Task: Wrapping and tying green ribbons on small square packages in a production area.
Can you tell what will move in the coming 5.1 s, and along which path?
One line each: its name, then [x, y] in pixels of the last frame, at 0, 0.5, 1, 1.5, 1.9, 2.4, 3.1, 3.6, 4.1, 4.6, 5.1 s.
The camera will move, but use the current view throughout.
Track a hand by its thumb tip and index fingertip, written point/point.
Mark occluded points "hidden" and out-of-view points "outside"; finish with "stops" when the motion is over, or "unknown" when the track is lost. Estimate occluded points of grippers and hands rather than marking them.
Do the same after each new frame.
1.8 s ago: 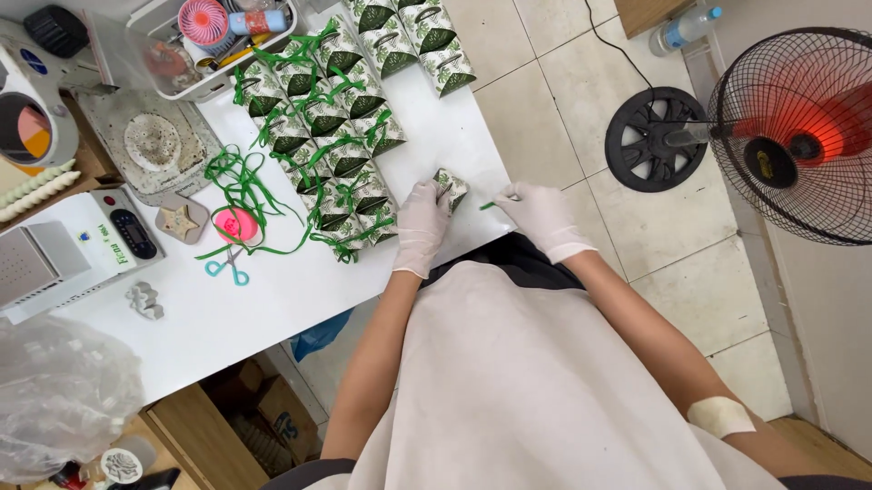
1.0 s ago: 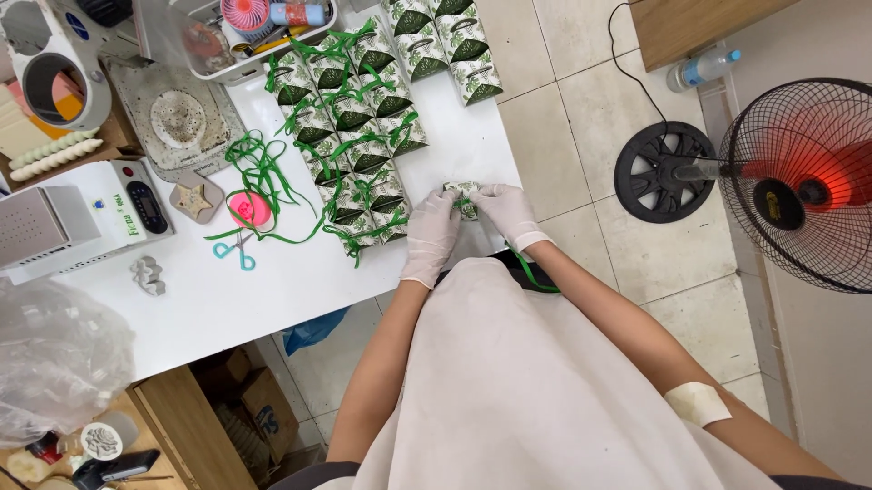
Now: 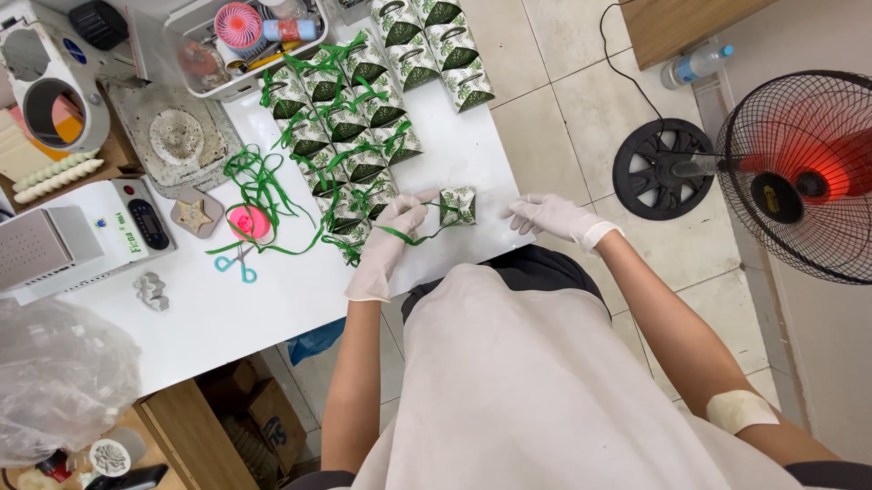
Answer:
small green-and-white patterned box: [458, 207] [458, 207] [458, 207] [458, 207] [458, 207] [458, 207] [458, 207] [458, 207] [432, 188] [444, 179] [451, 186]
green ribbon: [425, 234] [428, 207] [453, 208] [468, 191] [476, 190] [465, 186] [441, 197] [443, 189] [447, 182] [441, 180] [459, 176]
left hand: [423, 210]/[419, 216] [423, 204]/[428, 201] [422, 193]/[424, 193] [466, 209]/[464, 186] [468, 201]/[469, 192] [452, 195]/[462, 193] [443, 219]/[440, 211] [425, 218]/[425, 208] [334, 231]/[333, 231] [364, 218]/[338, 201] [443, 199]/[430, 196]
right hand: [514, 206]/[506, 218] [415, 227]/[416, 188] [465, 187]/[457, 174] [483, 192]/[480, 179] [487, 174]/[472, 145] [479, 182]/[478, 180] [476, 182]/[461, 183] [463, 173]/[458, 175] [537, 132]/[533, 132] [532, 149]/[548, 136] [475, 166]/[473, 162]

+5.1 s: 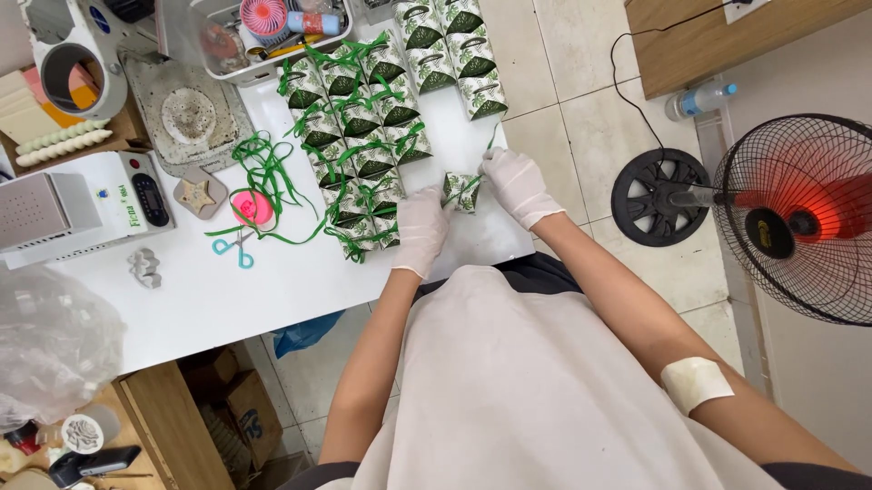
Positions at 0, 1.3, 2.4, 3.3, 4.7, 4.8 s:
small green-and-white patterned box: [462, 192] [470, 197] [477, 214] [466, 202] [463, 211] [464, 214]
green ribbon: [470, 184] [467, 186] [452, 184] [466, 203] [464, 193] [465, 194]
left hand: [452, 204]/[440, 201] [465, 182]/[449, 178] [465, 198]/[471, 193] [450, 191]/[453, 192] [457, 200]/[456, 198] [456, 201]/[454, 196]
right hand: [487, 175]/[485, 172] [484, 180]/[485, 177] [469, 179]/[459, 177] [475, 210]/[480, 183] [473, 199]/[473, 199] [474, 204]/[476, 203]

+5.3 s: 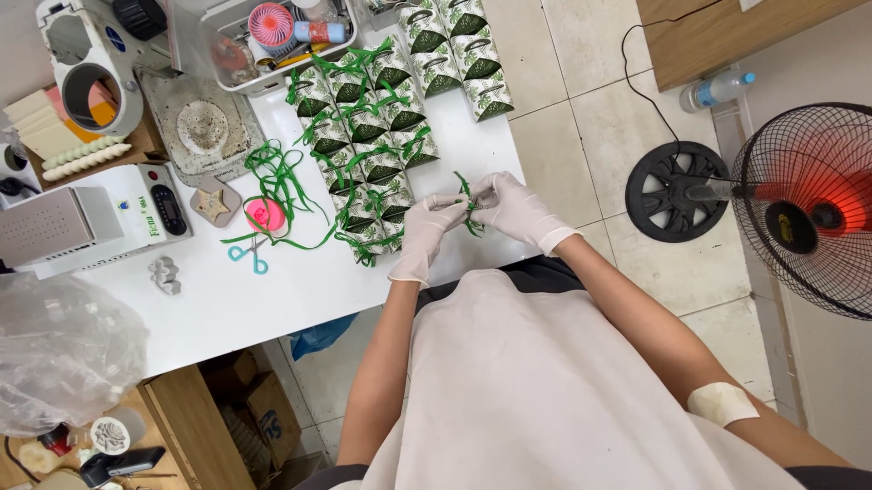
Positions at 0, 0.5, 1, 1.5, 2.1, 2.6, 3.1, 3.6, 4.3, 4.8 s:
small green-and-white patterned box: [473, 212] [470, 212] [465, 223] [467, 221] [460, 207] [468, 209] [465, 209] [459, 207] [426, 167] [422, 172]
green ribbon: [469, 201] [463, 197] [453, 191] [458, 194] [460, 193] [464, 202] [465, 206] [458, 206] [424, 165] [421, 171]
left hand: [463, 205]/[461, 199] [469, 209]/[467, 202] [451, 198]/[446, 190] [453, 203]/[452, 195] [454, 202]/[452, 196] [456, 205]/[454, 199] [450, 204]/[448, 202] [431, 208]/[413, 192] [339, 278]/[334, 268] [311, 270]/[300, 264]
right hand: [475, 212]/[478, 194] [466, 227]/[464, 206] [469, 201]/[463, 191] [469, 205]/[466, 198] [474, 205]/[474, 198] [461, 230]/[469, 207] [482, 212]/[490, 209] [468, 220]/[463, 185] [420, 176]/[420, 168] [407, 192]/[405, 156]

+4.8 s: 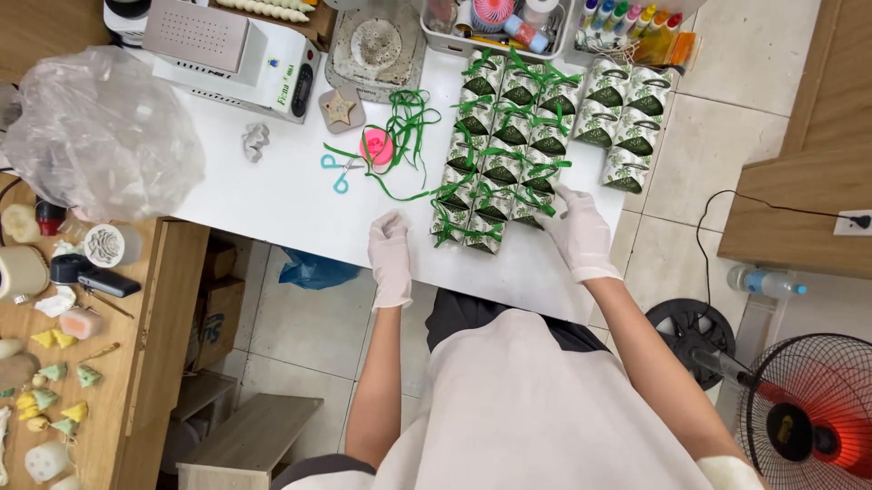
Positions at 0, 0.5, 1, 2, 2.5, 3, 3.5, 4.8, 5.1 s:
small green-and-white patterned box: [595, 124] [595, 124] [595, 124] [595, 124] [617, 145] [573, 263] [558, 264] [580, 271] [609, 281]
green ribbon: hidden [382, 146] [439, 182] [673, 340] [664, 380] [651, 359] [568, 294] [564, 269] [576, 271]
left hand: [403, 225]/[395, 213] [378, 152]/[369, 151] [479, 206]/[477, 203] [635, 169]/[644, 154] [630, 127]/[631, 130] [572, 260]/[582, 241] [549, 268]/[534, 243] [525, 269]/[518, 264] [520, 265]/[529, 269]
right hand: [538, 218]/[556, 188] [591, 237]/[617, 208] [556, 216]/[529, 216] [728, 316]/[699, 309] [706, 360]/[690, 353] [669, 330]/[673, 341] [588, 298]/[585, 297] [575, 277]/[576, 272] [608, 282]/[610, 279]

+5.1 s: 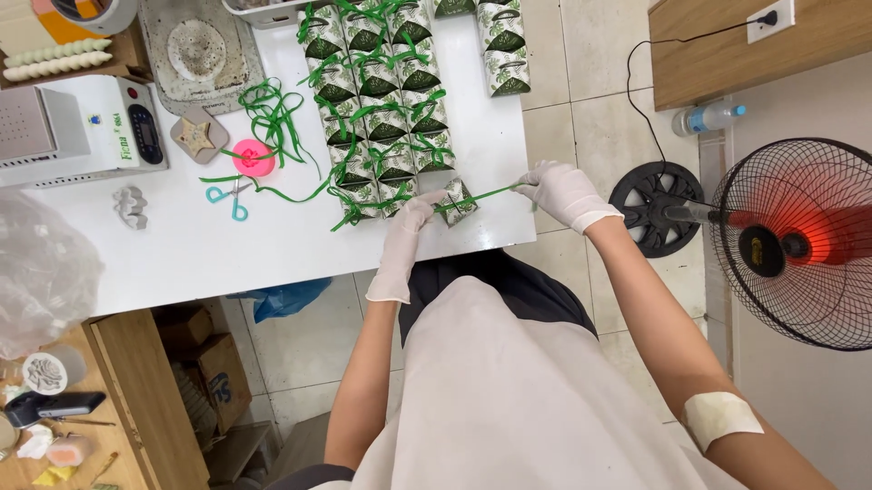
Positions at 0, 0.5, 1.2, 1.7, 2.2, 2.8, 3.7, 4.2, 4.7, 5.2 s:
small green-and-white patterned box: [456, 201] [513, 187] stops
green ribbon: [484, 195] [485, 187] [491, 166] [481, 186] [487, 182] [502, 204] [482, 214] [488, 208] [489, 208] [508, 201]
left hand: [426, 215]/[437, 214] [472, 195]/[468, 181] [487, 191]/[480, 185] [494, 194]/[480, 178] [482, 211]/[487, 194] [491, 200]/[492, 201] [493, 241]/[493, 229] [476, 240]/[484, 223] [470, 225]/[468, 223] [478, 218]/[476, 213]
right hand: [519, 190]/[522, 186] [503, 189]/[491, 172] [496, 183]/[501, 145] [496, 178]/[493, 173] [507, 152]/[493, 150] [512, 196]/[508, 199] [515, 205]/[503, 206] [475, 231]/[468, 229] [501, 200]/[499, 201] [530, 191]/[528, 196]

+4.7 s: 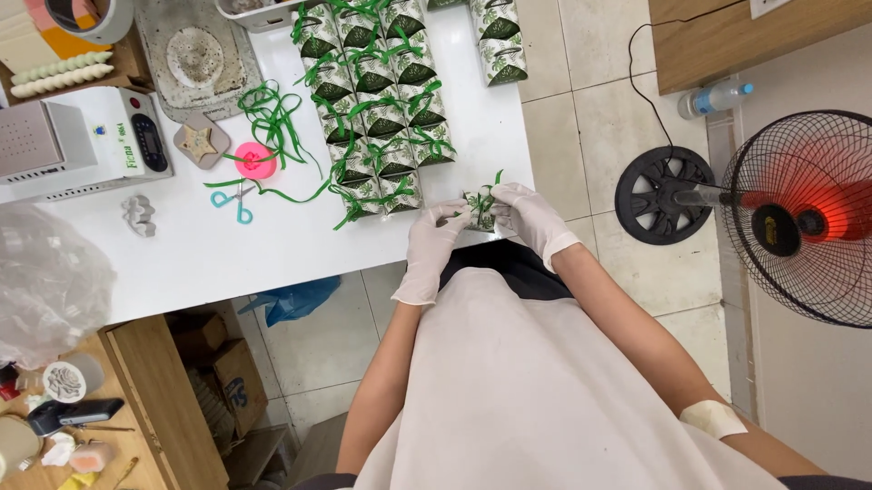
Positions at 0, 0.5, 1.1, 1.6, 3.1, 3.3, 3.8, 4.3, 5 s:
small green-and-white patterned box: [478, 211] [478, 211] [492, 197] [486, 198] [499, 198] stops
green ribbon: [482, 199] [502, 190] [495, 202] [490, 183] [505, 188] [500, 193] [502, 187] [502, 189] [513, 184]
left hand: [465, 216]/[463, 215] [473, 209]/[471, 204] [434, 210]/[427, 212] [459, 218]/[457, 185] [487, 183]/[486, 196] [481, 209]/[479, 207] [492, 211]/[489, 184] [489, 222]/[483, 217] [492, 188]/[494, 188]
right hand: [495, 190]/[494, 192] [523, 180]/[522, 185] [555, 176]/[547, 182] [552, 184]/[554, 158] [520, 193]/[517, 188] [524, 198]/[517, 190] [519, 194]/[519, 164] [515, 191]/[511, 188] [518, 203]/[512, 196]

